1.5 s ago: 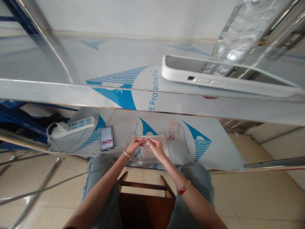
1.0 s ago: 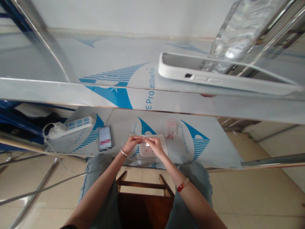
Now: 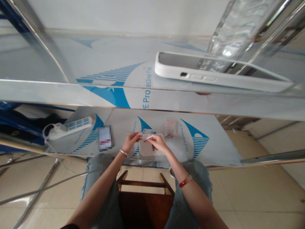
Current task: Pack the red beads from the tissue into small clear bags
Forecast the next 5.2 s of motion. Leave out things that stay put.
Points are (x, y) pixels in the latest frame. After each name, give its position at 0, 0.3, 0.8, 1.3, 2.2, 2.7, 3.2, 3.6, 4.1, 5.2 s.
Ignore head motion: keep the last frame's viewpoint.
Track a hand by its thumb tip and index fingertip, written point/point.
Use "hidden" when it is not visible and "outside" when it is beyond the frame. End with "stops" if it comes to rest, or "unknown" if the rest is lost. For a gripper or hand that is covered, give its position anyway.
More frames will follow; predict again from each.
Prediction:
small clear zip bag with red beads: (146, 137) (166, 135) (171, 134) (171, 131) (172, 133) stops
small clear zip bag: hidden hidden hidden hidden (130, 140) (130, 140) (130, 137) (141, 142) (144, 142) (145, 144)
left hand: (140, 135)/(141, 134) (144, 144)/(144, 139) (142, 146)/(145, 137) (141, 147)/(145, 137) (128, 143)/(122, 141) (123, 142)/(122, 140) (131, 135)/(131, 139) (142, 139)/(141, 144) (144, 140)/(146, 138) (144, 142)/(145, 138)
right hand: (148, 139)/(147, 141) (169, 135)/(167, 134) (172, 133)/(178, 129) (166, 133)/(176, 126) (164, 138)/(169, 131) (159, 140)/(161, 133) (142, 145)/(142, 141) (143, 144)/(141, 145) (147, 139)/(145, 139) (147, 142)/(146, 142)

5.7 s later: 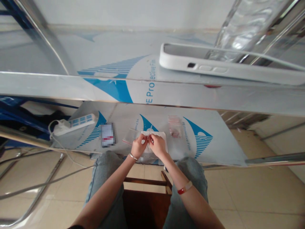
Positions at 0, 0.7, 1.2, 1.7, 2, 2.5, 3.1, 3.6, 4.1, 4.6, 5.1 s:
small clear zip bag: (147, 137) (147, 135) (146, 133) (147, 133) (147, 131) (147, 137) (148, 138) (146, 137) (147, 138) (147, 137) (148, 140)
left hand: (146, 139)/(146, 140) (143, 137)/(147, 135) (146, 137)/(147, 129) (146, 138)/(150, 134) (148, 140)/(150, 136) (152, 142)/(148, 128) (151, 142)/(151, 131) (149, 140)/(147, 129) (150, 141)/(149, 132) (150, 140)/(149, 130) (150, 145)/(149, 135)
right hand: (150, 138)/(149, 140) (150, 138)/(149, 139) (148, 139)/(148, 141) (150, 136)/(149, 136) (153, 135)/(152, 134) (151, 136)/(148, 135) (153, 135)/(151, 134) (159, 143)/(159, 141) (159, 136)/(158, 135) (158, 136)/(159, 136) (157, 134)/(156, 135)

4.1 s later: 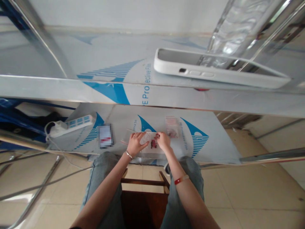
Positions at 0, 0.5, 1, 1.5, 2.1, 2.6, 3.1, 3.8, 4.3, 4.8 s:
right hand: (157, 137)/(156, 136) (156, 137)/(157, 137) (155, 135)/(154, 135) (148, 138)/(147, 139) (153, 139)/(154, 137) (152, 140)/(153, 140) unknown

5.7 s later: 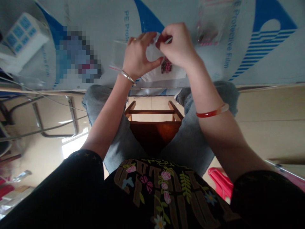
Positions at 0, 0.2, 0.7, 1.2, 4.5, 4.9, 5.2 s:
small clear zip bag: (152, 50) (153, 50) (154, 51) (153, 50) (146, 35) (150, 47) (151, 48)
left hand: (161, 60)/(163, 35) (160, 62)/(172, 29) (165, 65)/(163, 38) (167, 62)/(166, 38) (156, 46)/(154, 12) (159, 61)/(155, 39) (159, 62)/(159, 43)

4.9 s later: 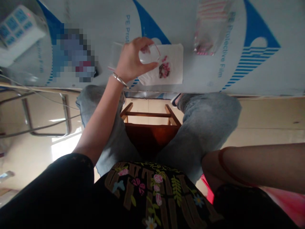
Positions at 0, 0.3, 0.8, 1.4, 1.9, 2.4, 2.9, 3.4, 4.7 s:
small clear zip bag: (149, 53) (150, 54) (150, 60) (150, 63) (151, 61) (152, 55) (152, 52) (152, 53) (151, 50)
left hand: (157, 67)/(154, 46) (157, 68)/(157, 50) (155, 73)/(157, 53) (154, 76)/(156, 55) (159, 72)/(158, 52) (158, 67)/(159, 43) (158, 63)/(158, 36) (160, 62)/(158, 37) (157, 62)/(158, 33)

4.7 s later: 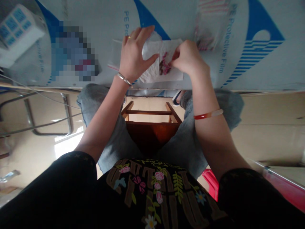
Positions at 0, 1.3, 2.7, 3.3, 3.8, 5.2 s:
small clear zip bag: (151, 46) (152, 50) (149, 46) (164, 83) (170, 104) (148, 58)
left hand: (157, 58)/(157, 29) (159, 61)/(158, 34) (157, 54)/(157, 27) (166, 64)/(182, 77) (177, 91)/(189, 100) (151, 38)/(152, 39)
right hand: (170, 65)/(172, 63) (162, 36)/(160, 39) (165, 59)/(166, 50) (163, 64)/(164, 63) (161, 64)/(162, 60) unknown

